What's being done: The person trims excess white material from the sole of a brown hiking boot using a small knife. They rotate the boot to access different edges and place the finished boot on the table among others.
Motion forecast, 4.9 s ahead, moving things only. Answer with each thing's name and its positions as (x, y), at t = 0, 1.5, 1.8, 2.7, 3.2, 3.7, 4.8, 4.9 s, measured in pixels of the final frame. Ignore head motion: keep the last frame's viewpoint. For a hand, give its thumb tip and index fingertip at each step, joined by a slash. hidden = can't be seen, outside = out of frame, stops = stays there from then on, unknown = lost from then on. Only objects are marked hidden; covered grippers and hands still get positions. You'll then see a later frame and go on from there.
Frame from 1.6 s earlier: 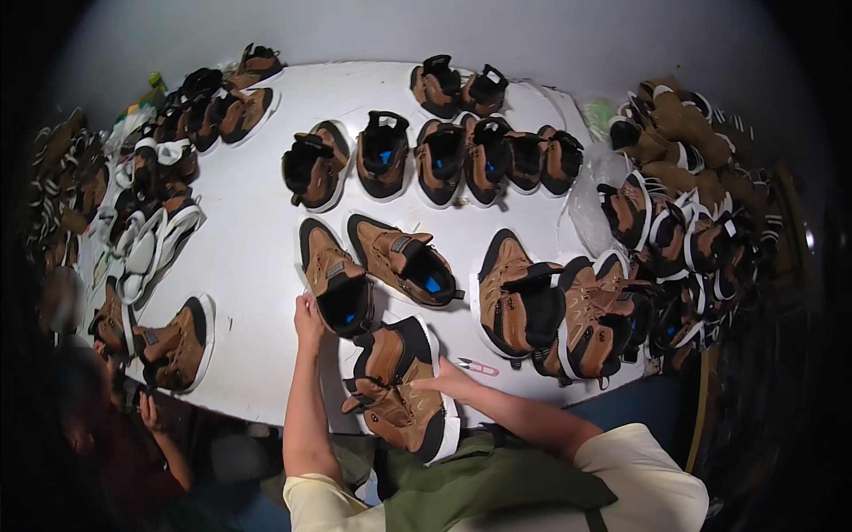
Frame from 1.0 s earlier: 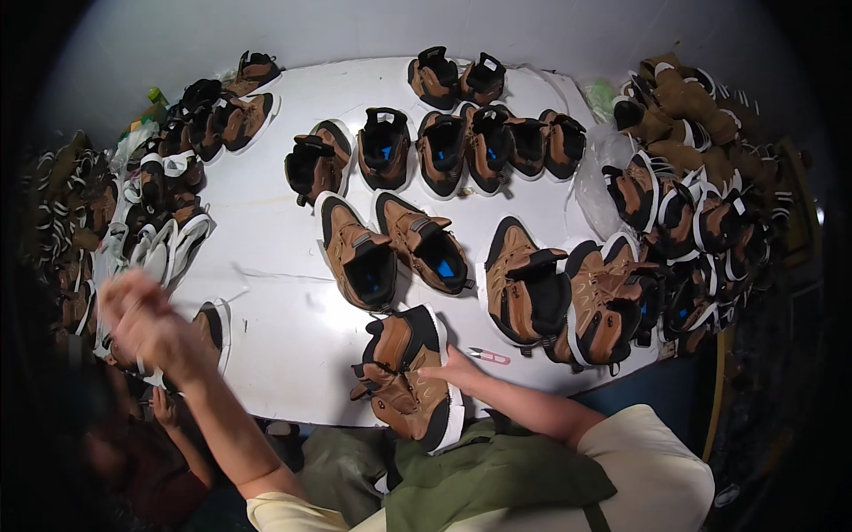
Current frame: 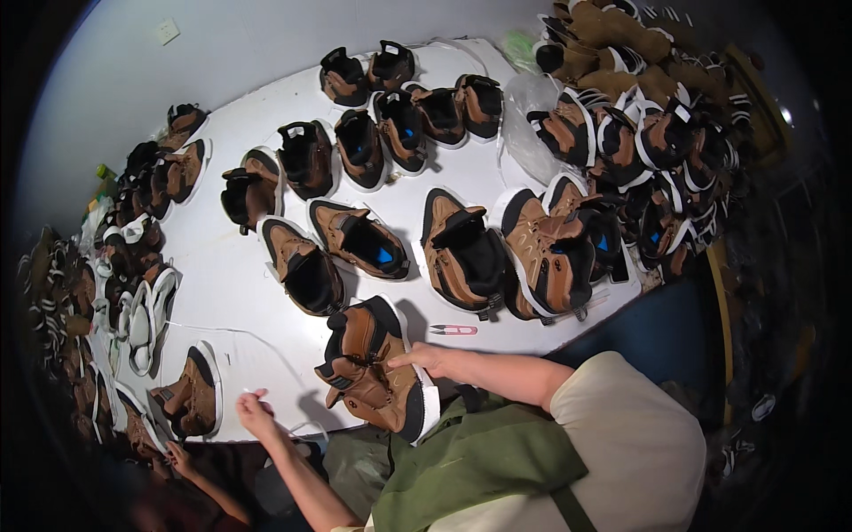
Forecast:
bunch of brown boot uppers: (375, 368) (468, 322) (390, 370) (375, 371) (375, 368) (376, 368) (336, 338) (331, 338)
thin white string: (260, 342) (336, 400) (335, 415) (442, 365) stops
brown boot upper: (462, 255) (462, 255) (462, 255) (462, 255) (458, 254) (461, 248) (388, 347) (378, 347)
left hand: (243, 391)/(249, 394) (346, 355)/(344, 350) (351, 364)/(347, 360) (392, 377)/(357, 349) (396, 371)/(352, 342) (398, 370)/(354, 342) (378, 360)/(357, 337) (371, 363)/(351, 340)
right hand: (389, 364)/(385, 360) (494, 303)/(481, 280) (402, 351)/(397, 344) (380, 360)/(389, 341) (464, 267)/(484, 239) (457, 264)/(479, 238) (360, 421)/(352, 410) (348, 422)/(339, 412)

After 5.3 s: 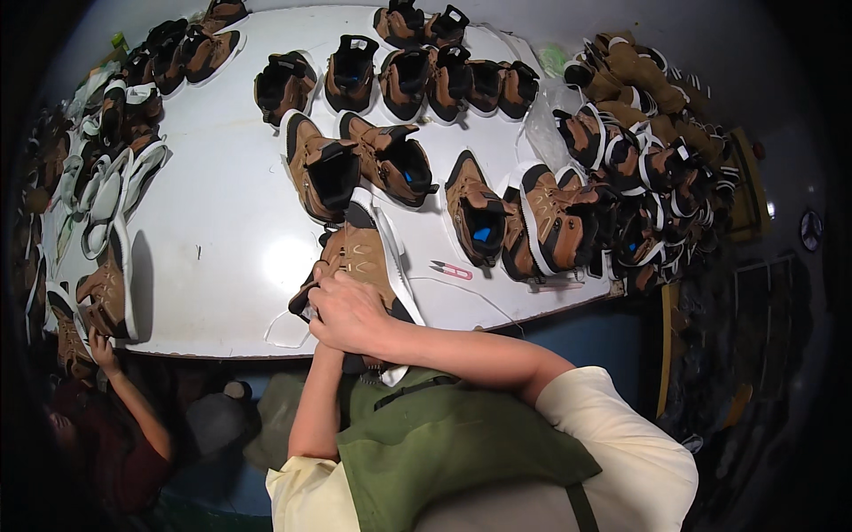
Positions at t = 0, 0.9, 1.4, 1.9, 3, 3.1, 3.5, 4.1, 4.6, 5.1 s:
brown boot upper: (367, 273) (366, 266) (358, 278) (356, 276) (351, 267) (354, 267) (299, 305) hidden hidden hidden
brown boot upper: (477, 210) (477, 210) (477, 210) (474, 198) (449, 336) (456, 343) (366, 326) (360, 316) (348, 309) (351, 290)
left hand: (354, 286)/(347, 263) (374, 349)/(330, 325) (381, 335)/(357, 295) (387, 325)/(371, 301) (387, 321)/(374, 297) (386, 318)/(377, 297) (369, 342)/(363, 324) (380, 335)/(377, 320) (353, 369)/(353, 354) (389, 320)/(368, 287)
right hand: (318, 316)/(322, 306) (325, 319)/(323, 296) (362, 284)/(350, 256) (452, 224)/(485, 188) (531, 287)/(479, 250) (499, 292)/(432, 276) (335, 277)/(303, 252) (309, 292)/(305, 270) (300, 290)/(304, 269) (298, 266)/(313, 253)

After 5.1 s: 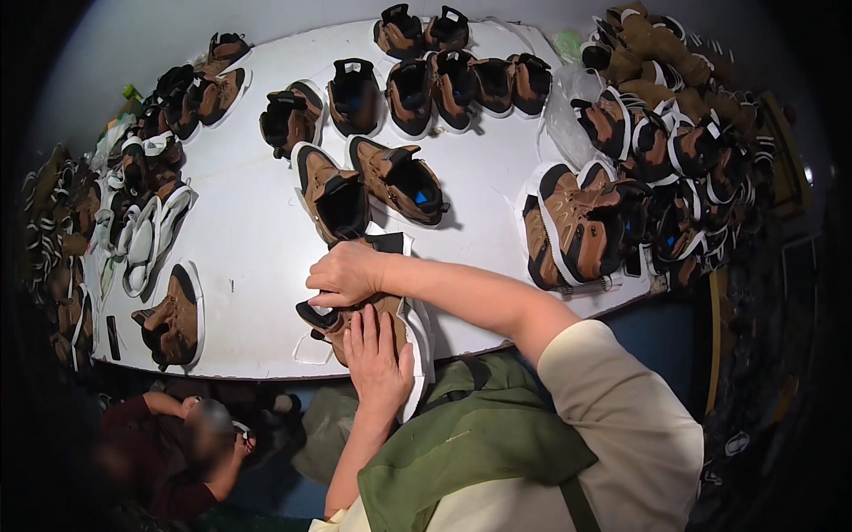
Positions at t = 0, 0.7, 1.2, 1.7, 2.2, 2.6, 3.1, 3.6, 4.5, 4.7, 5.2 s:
brown boot upper: (366, 319) (379, 301) (369, 303) (366, 302) (345, 301) (333, 314) (364, 259) (372, 261) (360, 305) (349, 306) (391, 250)
brown boot upper: (580, 226) (580, 226) (580, 226) (606, 209) (443, 286) (412, 329) (396, 339) (391, 330) (440, 249) (431, 260) (373, 328)
left hand: (404, 346)/(381, 315) (397, 341)/(380, 315) (391, 340)/(376, 315) (395, 338)/(378, 313) (401, 338)/(382, 310) (397, 330)/(384, 308) (391, 347)/(386, 326) (314, 338)/(319, 308) (380, 334)/(362, 314) (390, 327)/(370, 305) (394, 372)/(387, 355)
right hand: (312, 300)/(327, 286) (322, 283)/(323, 273) (590, 274)/(617, 264) (601, 257)/(620, 259) (522, 317)/(494, 295) (462, 367)/(446, 354) (436, 378)/(435, 379) (435, 380)/(435, 380) (510, 340)/(523, 318) (490, 327)/(489, 319) (396, 397)/(389, 378)

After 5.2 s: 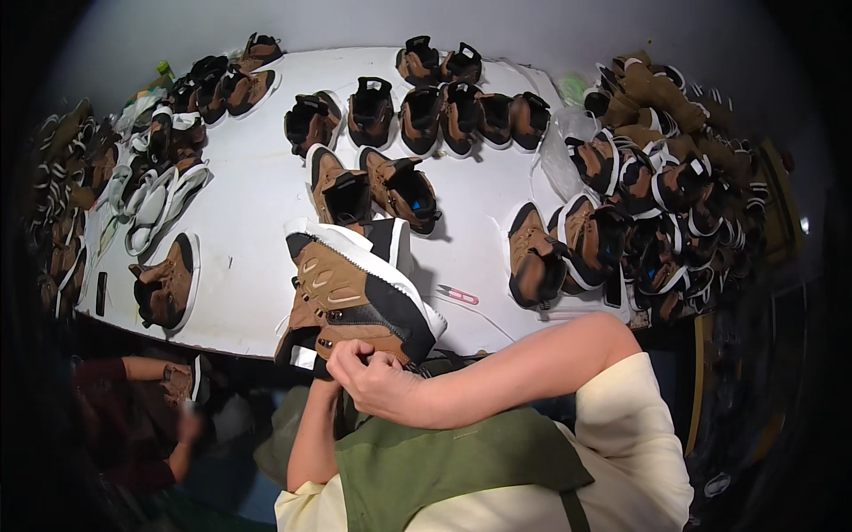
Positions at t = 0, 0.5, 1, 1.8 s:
brown boot upper: (357, 295) (353, 292) (349, 273) (352, 305)
left hand: (370, 358)/(365, 342) (343, 356)/(359, 344) (341, 339)/(346, 327) (312, 342)/(322, 323)
right hand: (368, 368)/(364, 349) (360, 368)/(359, 347) (371, 320)/(366, 310) (388, 213)/(382, 187)

